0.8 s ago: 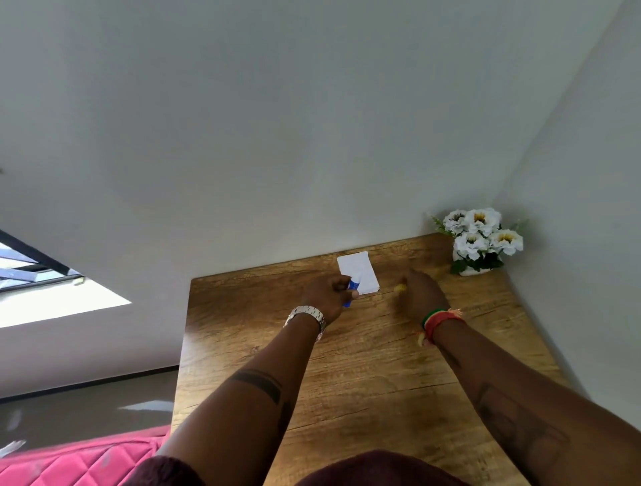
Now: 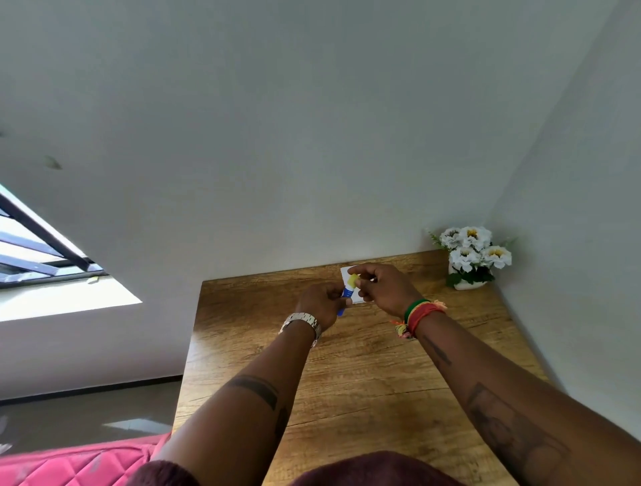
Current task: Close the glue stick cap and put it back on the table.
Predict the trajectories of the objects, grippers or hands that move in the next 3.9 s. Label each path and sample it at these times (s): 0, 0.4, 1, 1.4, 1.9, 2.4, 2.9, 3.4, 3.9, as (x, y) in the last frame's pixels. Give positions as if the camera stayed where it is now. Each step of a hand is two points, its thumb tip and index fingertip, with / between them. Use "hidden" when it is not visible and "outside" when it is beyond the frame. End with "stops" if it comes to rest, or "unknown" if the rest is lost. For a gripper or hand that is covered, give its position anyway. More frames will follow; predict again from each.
blue glue stick: (345, 300) (348, 290) (355, 289) (358, 284) (400, 282) stops
yellow glue stick cap: (354, 281) (349, 268) (356, 268) (360, 266) (402, 271) stops
small white paper: (357, 286) (357, 286) (357, 286) (357, 286) (357, 286) (357, 286) (359, 282) (350, 310) (350, 309)
left hand: (349, 299)/(346, 292) (355, 285)/(350, 280) (358, 283)/(357, 280) (362, 287)/(359, 281) (374, 294)/(375, 290) (361, 286)/(364, 283) (345, 319)/(356, 294) (331, 356)/(343, 327) (337, 353)/(346, 329)
right hand: (358, 280)/(350, 269) (352, 311)/(354, 259) (349, 309)/(356, 259) (351, 301)/(356, 264) (397, 286)/(398, 283) (394, 287)/(395, 282) (363, 308)/(362, 290) (354, 343)/(347, 329) (369, 350)/(363, 319)

